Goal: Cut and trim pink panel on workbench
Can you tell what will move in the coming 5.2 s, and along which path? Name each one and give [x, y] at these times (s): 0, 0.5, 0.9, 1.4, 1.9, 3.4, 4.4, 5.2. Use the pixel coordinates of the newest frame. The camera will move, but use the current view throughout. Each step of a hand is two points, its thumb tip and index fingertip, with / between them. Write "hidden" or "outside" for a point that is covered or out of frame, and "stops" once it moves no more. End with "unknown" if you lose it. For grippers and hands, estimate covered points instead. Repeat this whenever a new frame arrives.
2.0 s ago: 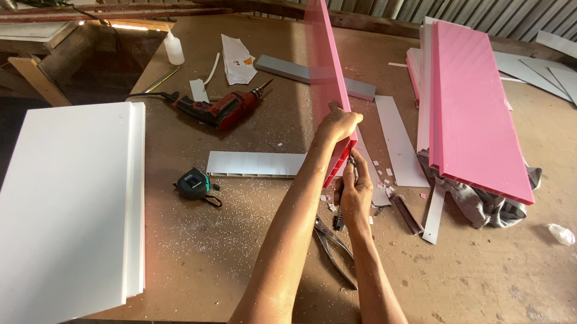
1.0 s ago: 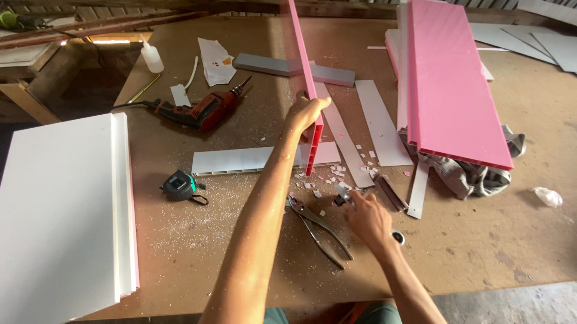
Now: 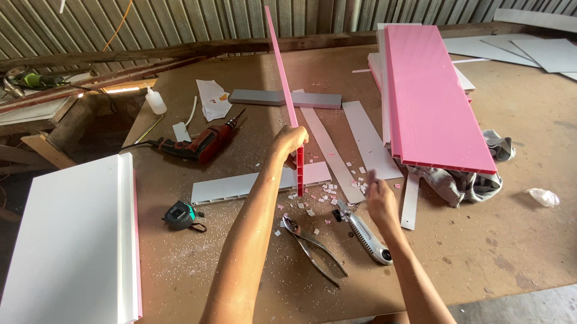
folded brown sandpaper: [371, 182] [317, 174] [307, 168] [304, 171] [302, 168] [303, 169] [318, 139] [297, 174]
left hand: [308, 143]/[304, 144] [313, 144]/[301, 138] [314, 143]/[297, 136] [306, 139]/[295, 135] [308, 141]/[295, 135] [308, 143]/[295, 136] [292, 119]/[278, 115] [300, 181]/[294, 167]
right hand: [374, 182]/[369, 183] [315, 180]/[315, 168] [307, 173]/[308, 169] [305, 173]/[301, 172] [308, 172]/[301, 175] [305, 175]/[303, 176] [318, 141]/[321, 144] [292, 142]/[301, 107]

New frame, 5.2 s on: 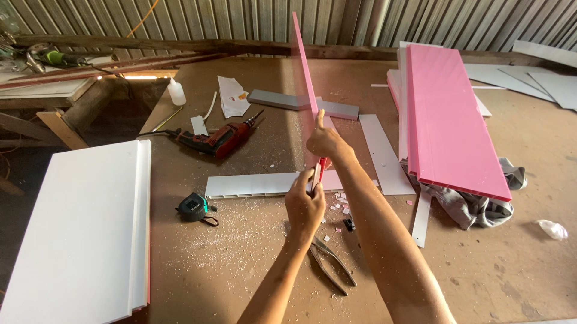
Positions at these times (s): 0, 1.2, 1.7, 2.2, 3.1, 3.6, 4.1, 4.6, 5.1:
folded brown sandpaper: [316, 178] [320, 175] [318, 176] [320, 174] [303, 206] [314, 201] [322, 202] [311, 206] [312, 208]
left hand: [315, 185]/[311, 170] [316, 179]/[320, 170] [315, 179]/[319, 168] [318, 177]/[321, 167] [302, 212]/[299, 204] [315, 209]/[314, 203] [322, 210]/[325, 206] [312, 215]/[312, 205] [315, 212]/[317, 205]
right hand: [310, 146]/[323, 112] [316, 142]/[323, 112] [314, 141]/[322, 111] [314, 141]/[323, 112] [305, 143]/[311, 113] [313, 141]/[318, 112] stops

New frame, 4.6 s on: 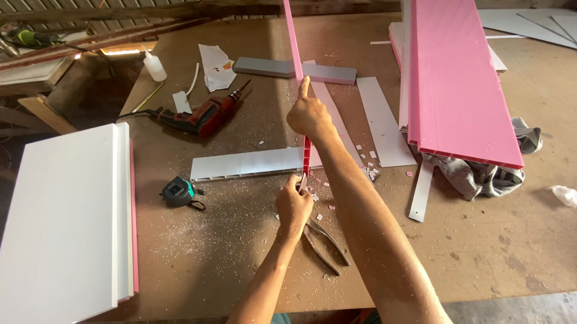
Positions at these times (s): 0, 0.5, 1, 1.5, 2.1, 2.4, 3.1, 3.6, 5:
folded brown sandpaper: [302, 184] [304, 186] [303, 185] [302, 183] [302, 184] [303, 184] [303, 185] [303, 184] [264, 141]
left hand: [303, 193]/[303, 182] [307, 189]/[309, 181] [308, 189]/[309, 182] [306, 188]/[308, 180] [308, 189]/[307, 179] [307, 188]/[307, 180] [304, 189]/[308, 182] [304, 189]/[308, 180] [267, 143]/[271, 139]

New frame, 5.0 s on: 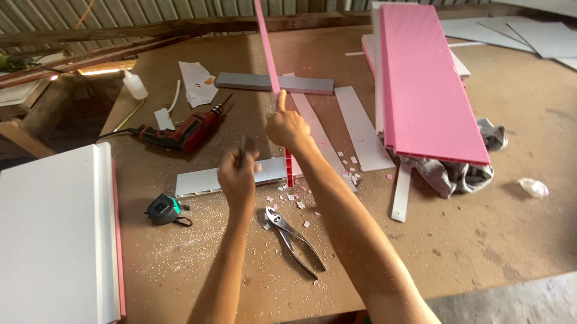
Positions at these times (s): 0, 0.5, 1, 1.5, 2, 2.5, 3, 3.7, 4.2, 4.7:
folded brown sandpaper: [246, 153] [256, 108] [288, 97] [332, 140] [297, 190] stops
left hand: [249, 155]/[253, 151] [252, 101]/[254, 100] [280, 82]/[275, 85] [300, 116]/[286, 120] [301, 118]/[293, 122] [307, 123]/[299, 128] [307, 124]/[298, 129] [304, 126]/[299, 129] stops
right hand: [274, 118]/[284, 91] [268, 90]/[283, 91] [281, 90]/[280, 100] [326, 136]/[324, 141] [296, 197]/[299, 191] stops

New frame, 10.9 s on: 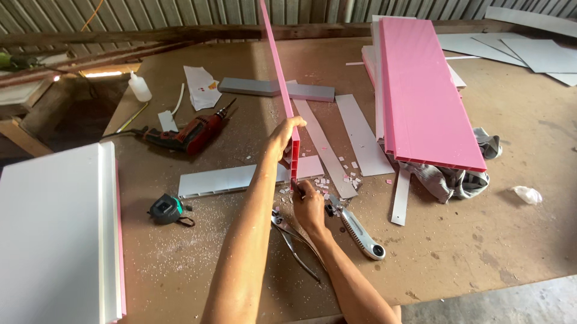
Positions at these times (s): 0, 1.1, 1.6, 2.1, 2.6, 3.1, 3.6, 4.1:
folded brown sandpaper: [298, 190] [300, 194] [300, 194] [299, 193] [298, 192] [300, 194] [367, 223] [383, 222]
left hand: [306, 125]/[298, 129] [307, 130]/[301, 134] [307, 131]/[302, 135] [306, 131]/[301, 136] [306, 133]/[301, 135] [309, 114]/[298, 121] [290, 111]/[268, 108] [291, 191]/[288, 191]
right hand: [295, 194]/[295, 190] [295, 199]/[295, 194] [296, 199]/[297, 195] [295, 198]/[295, 193] [295, 197]/[295, 192] [295, 204]/[295, 198] [361, 213]/[360, 211] [382, 211]/[385, 211]

